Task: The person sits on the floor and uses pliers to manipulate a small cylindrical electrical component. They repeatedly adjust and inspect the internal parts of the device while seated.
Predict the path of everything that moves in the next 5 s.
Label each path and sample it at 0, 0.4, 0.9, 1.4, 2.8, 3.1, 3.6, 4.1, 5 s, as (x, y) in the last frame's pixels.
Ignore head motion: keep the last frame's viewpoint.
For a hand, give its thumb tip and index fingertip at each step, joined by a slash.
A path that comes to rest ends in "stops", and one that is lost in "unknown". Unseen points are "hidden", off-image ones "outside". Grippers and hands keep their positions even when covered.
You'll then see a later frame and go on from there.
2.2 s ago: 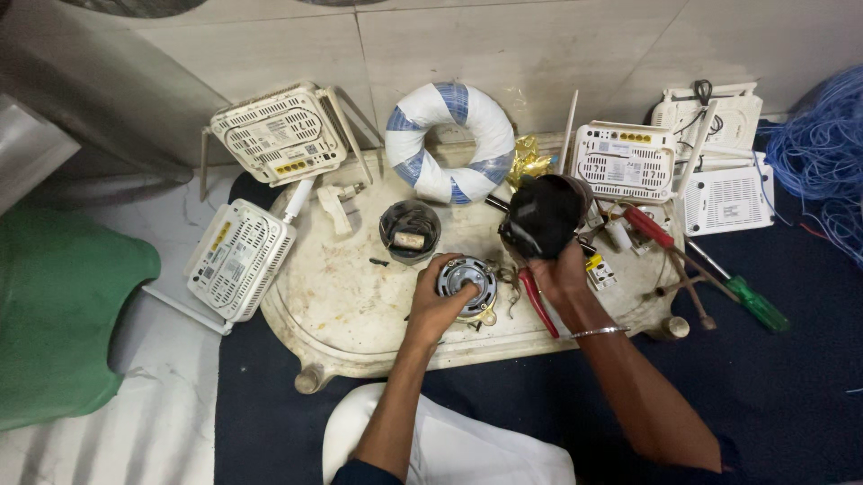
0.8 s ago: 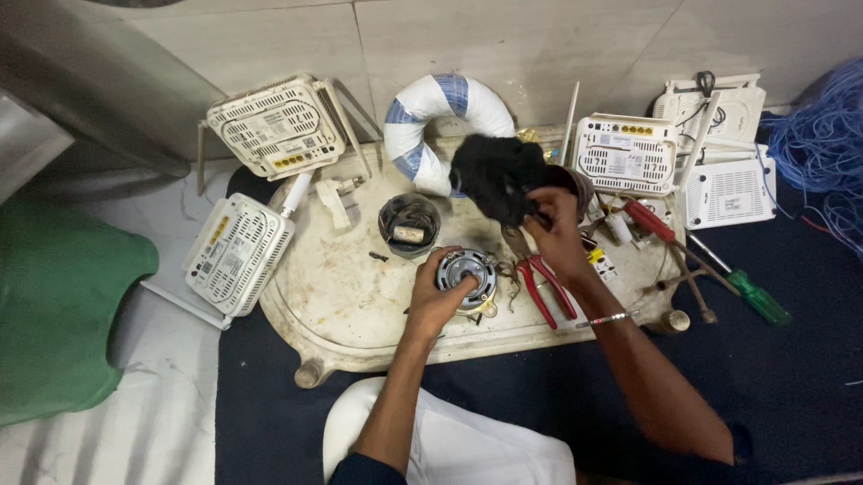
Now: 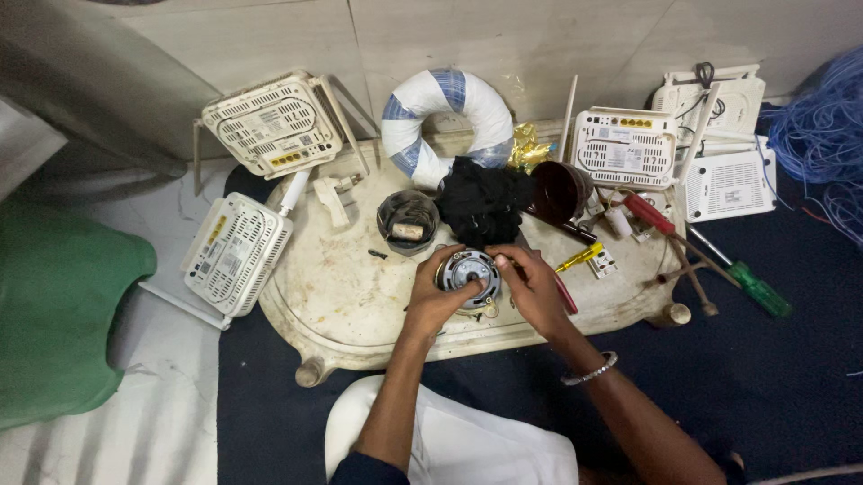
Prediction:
small bent metal clip: (508, 278) (508, 278) (508, 278) (508, 278) (508, 278) (508, 278) (508, 278) (510, 267) (500, 262)
left hand: (485, 286)/(470, 251) (462, 262)/(461, 248) (457, 264)/(451, 253) (456, 266)/(452, 252) (451, 255)/(438, 242) (454, 259)/(451, 247) (453, 260)/(454, 236) (444, 263)/(457, 242) (437, 259)/(458, 243)
right hand: (499, 261)/(489, 253) (501, 259)/(497, 248) (499, 272)/(493, 250) (491, 291)/(494, 276) (490, 289)/(492, 278) (494, 286)/(494, 277) (554, 255)/(542, 248) (514, 274)/(521, 258) (486, 268)/(507, 232)

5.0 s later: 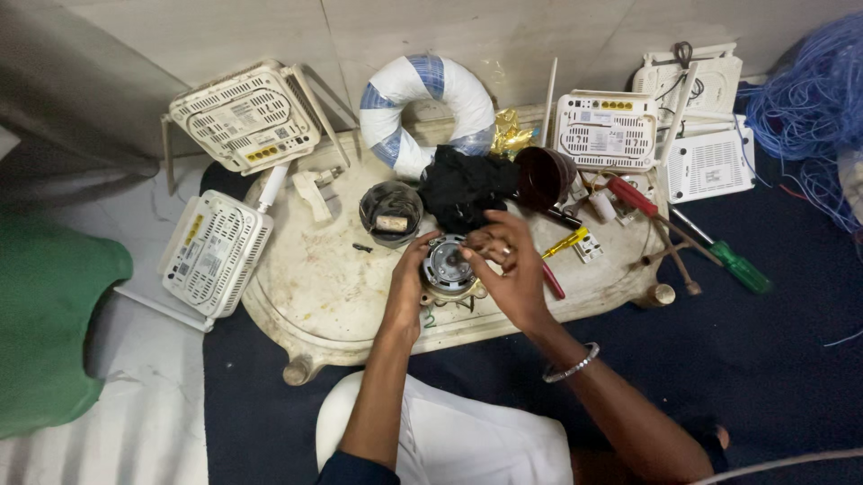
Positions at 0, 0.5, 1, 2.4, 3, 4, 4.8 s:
small bent metal clip: (483, 252) (446, 243) hidden hidden hidden hidden hidden
right hand: (469, 259)/(489, 221) (454, 255)/(452, 241) (447, 257)/(461, 236) (450, 260)/(448, 234) (447, 261)/(444, 241) stops

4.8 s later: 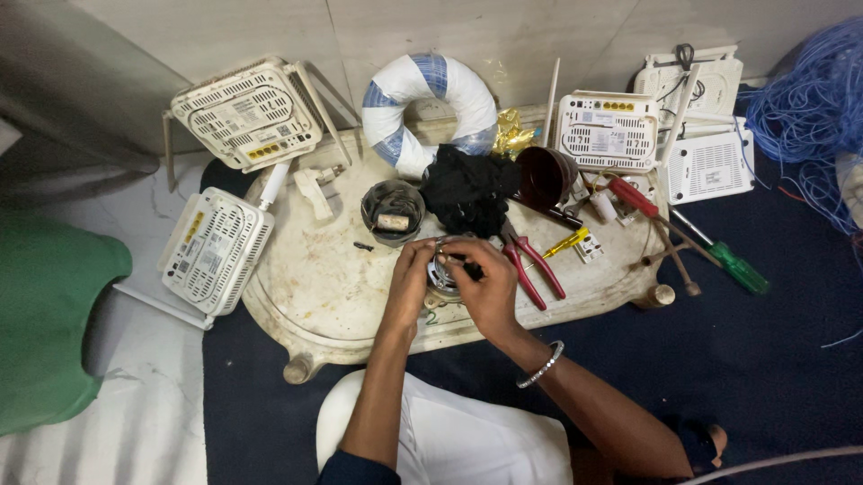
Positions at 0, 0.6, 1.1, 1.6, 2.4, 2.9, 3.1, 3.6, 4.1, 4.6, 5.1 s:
left hand: (426, 244)/(439, 241) (423, 248)/(438, 244) (424, 246)/(435, 245) (442, 262)/(437, 246) (445, 277)/(437, 240) stops
right hand: (447, 261)/(446, 245) (445, 260)/(445, 246) (444, 261)/(446, 247) (451, 251)/(459, 233) (445, 254)/(441, 239) stops

